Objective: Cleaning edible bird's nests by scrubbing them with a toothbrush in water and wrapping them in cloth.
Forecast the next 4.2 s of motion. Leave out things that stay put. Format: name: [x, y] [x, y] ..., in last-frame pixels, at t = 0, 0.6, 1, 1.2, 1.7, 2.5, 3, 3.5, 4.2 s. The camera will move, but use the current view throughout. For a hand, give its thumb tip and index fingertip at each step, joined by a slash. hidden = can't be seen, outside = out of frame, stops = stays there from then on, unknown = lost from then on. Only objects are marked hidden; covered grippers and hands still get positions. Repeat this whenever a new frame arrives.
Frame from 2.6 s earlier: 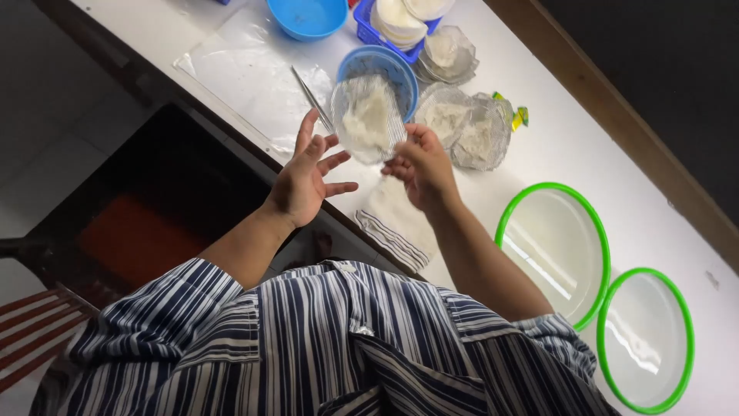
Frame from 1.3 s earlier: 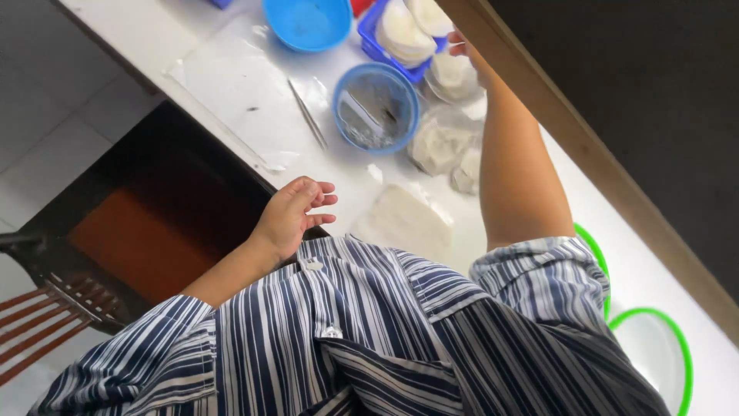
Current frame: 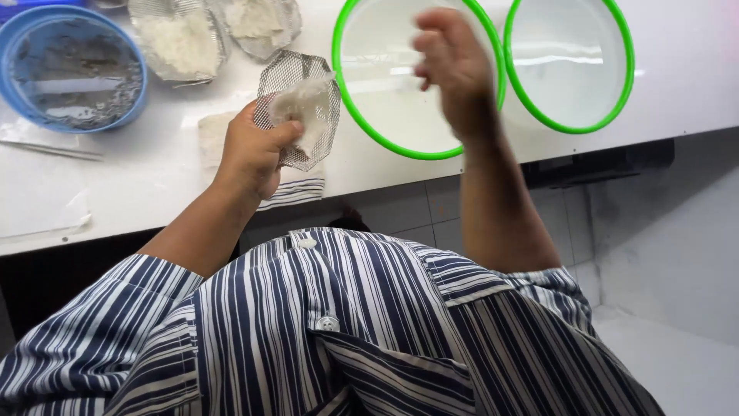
wire mesh mold with thin bird's nest: [298, 110] [412, 60] [422, 63] [423, 67] [416, 65] [410, 60] [415, 55] stops
green toothbrush: hidden [479, 135] [534, 110] [469, 73] [449, 79] [458, 73] [455, 87] [470, 61] [462, 70]
left hand: [301, 125]/[268, 101] [409, 83]/[382, 54] [410, 89]/[406, 60] [413, 91]/[404, 58] [410, 92]/[392, 60] [404, 86]/[385, 51] [412, 89]/[386, 46] [407, 85]/[379, 46] [408, 86]/[377, 49]
right hand: [425, 39]/[419, 22] [489, 145]/[485, 135] [565, 137]/[554, 121] [515, 93]/[484, 73] [486, 89]/[463, 80] [495, 81]/[472, 72] [492, 97]/[467, 90] [504, 77]/[482, 64] [496, 84]/[474, 73]

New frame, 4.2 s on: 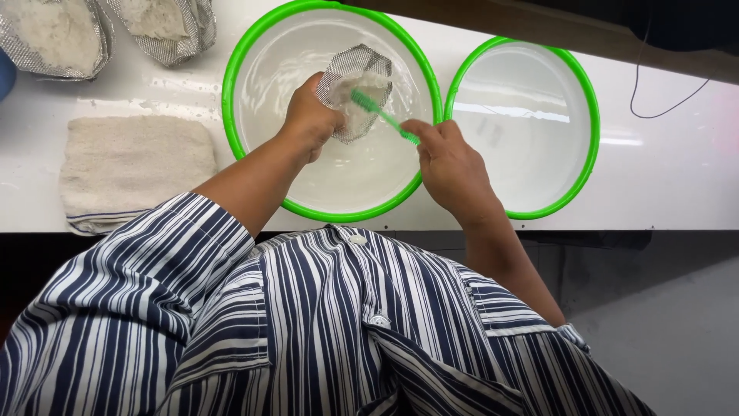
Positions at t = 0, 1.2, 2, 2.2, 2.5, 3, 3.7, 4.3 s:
wire mesh mold with thin bird's nest: [357, 91] [360, 102] [362, 101] [360, 98] [358, 92] [352, 86] [349, 81] [345, 77]
green toothbrush: [390, 120] [391, 108] [380, 120] [383, 115] [405, 95] [386, 105] [379, 112] [378, 109]
left hand: [340, 122]/[318, 73] [339, 115]/[341, 85] [344, 112]/[348, 85] [341, 111]/[340, 76] [338, 112]/[342, 74] [337, 120]/[330, 69] [336, 117]/[322, 62] [331, 115]/[324, 62]
right hand: [424, 145]/[406, 126] [426, 133]/[409, 116] [414, 142]/[395, 126] [415, 135]/[398, 119] [436, 131]/[420, 105] [421, 136]/[403, 113] [411, 143]/[394, 119] [413, 145]/[396, 120]

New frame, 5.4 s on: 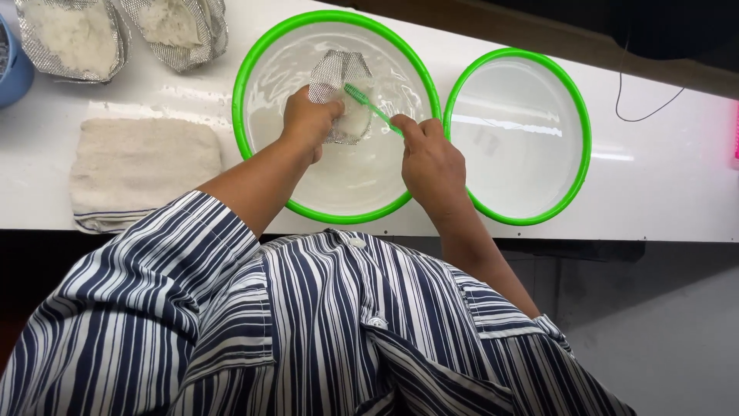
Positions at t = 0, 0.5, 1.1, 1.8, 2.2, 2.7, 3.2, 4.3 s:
green toothbrush: [381, 113] [380, 115] [380, 111] [371, 51] [366, 52] [365, 50] [369, 52] [381, 85]
left hand: [341, 107]/[333, 94] [337, 111]/[323, 94] [335, 116]/[317, 93] [350, 115]/[337, 101] [344, 116]/[334, 100] [335, 115]/[334, 104] [332, 121]/[329, 103] [335, 116]/[308, 96]
right hand: [413, 141]/[397, 121] [413, 141]/[397, 124] [411, 136]/[397, 121] [369, 99]/[373, 87] [371, 106]/[367, 86] [353, 96]/[364, 90] [364, 92]/[365, 91] [415, 122]/[402, 101]

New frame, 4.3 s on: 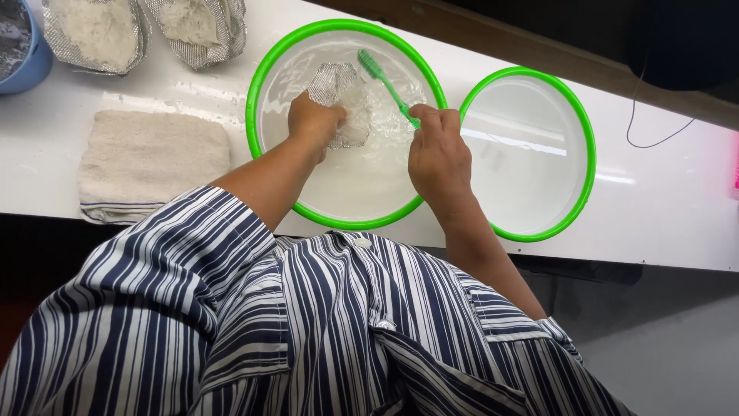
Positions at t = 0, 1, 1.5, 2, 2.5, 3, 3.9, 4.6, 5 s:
wire mesh mold with thin bird's nest: [342, 104] [337, 100] [347, 99] [354, 113] [338, 102] [337, 101] [343, 105] [342, 108] [345, 90]
green toothbrush: [395, 95] [388, 116] [416, 75] [390, 62] [382, 127] [383, 124] [384, 113] [402, 91] [414, 90]
left hand: [346, 122]/[321, 101] [342, 115]/[308, 94] [352, 111]/[337, 91] [368, 111]/[350, 106] [338, 106]/[320, 87] [338, 104]/[320, 86] [343, 108]/[328, 90] [342, 113]/[330, 95] [336, 115]/[316, 67]
right hand: [426, 133]/[414, 112] [417, 142]/[406, 127] [403, 105]/[411, 84] [367, 103]/[385, 102] [414, 150]/[402, 139] [414, 144]/[403, 134] [412, 138]/[401, 121] [422, 127]/[412, 107] [443, 140]/[430, 108]

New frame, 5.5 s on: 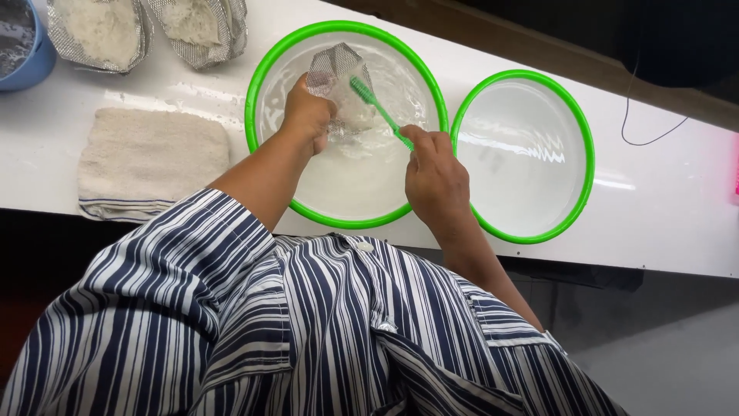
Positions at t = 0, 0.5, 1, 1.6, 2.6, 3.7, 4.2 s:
green toothbrush: [387, 117] [405, 114] [383, 129] [383, 132] [377, 136] [400, 105] [383, 131]
right hand: [420, 159]/[405, 131] [434, 162]/[424, 130] [417, 161]/[400, 139] [417, 165]/[400, 141] [409, 167]/[393, 146] [428, 152]/[418, 123] [416, 164]/[401, 142]

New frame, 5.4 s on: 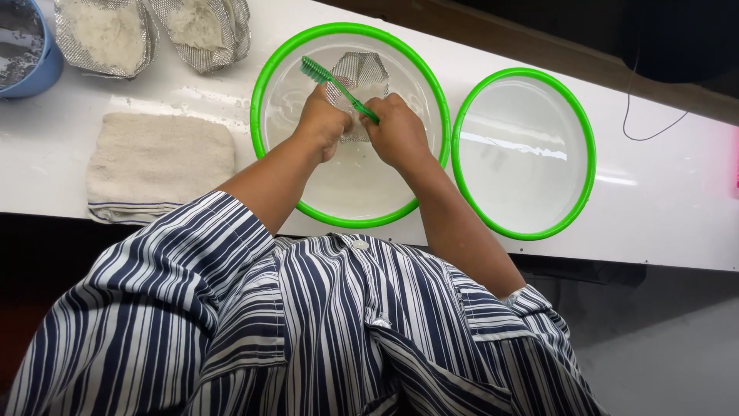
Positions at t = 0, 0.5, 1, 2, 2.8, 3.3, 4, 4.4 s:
wire mesh mold with thin bird's nest: [359, 92] [359, 93] [360, 92] [343, 97] [346, 90] [341, 82] [347, 92] [351, 95]
green toothbrush: [349, 95] [350, 94] [351, 92] [382, 115] [391, 109] [377, 126] [380, 125] [417, 101]
left hand: [352, 136]/[343, 88] [354, 131]/[328, 86] [349, 132]/[338, 86] [339, 117]/[312, 87] [337, 102]/[326, 75] [326, 107]/[313, 74] [334, 106]/[309, 84] [346, 112]/[327, 82]
right hand: [366, 122]/[364, 117] [372, 120]/[371, 121] [373, 119]/[371, 119] [411, 141]/[397, 127] [417, 142]/[405, 123] [408, 159]/[396, 140] [407, 146]/[394, 134] [433, 155]/[432, 121]

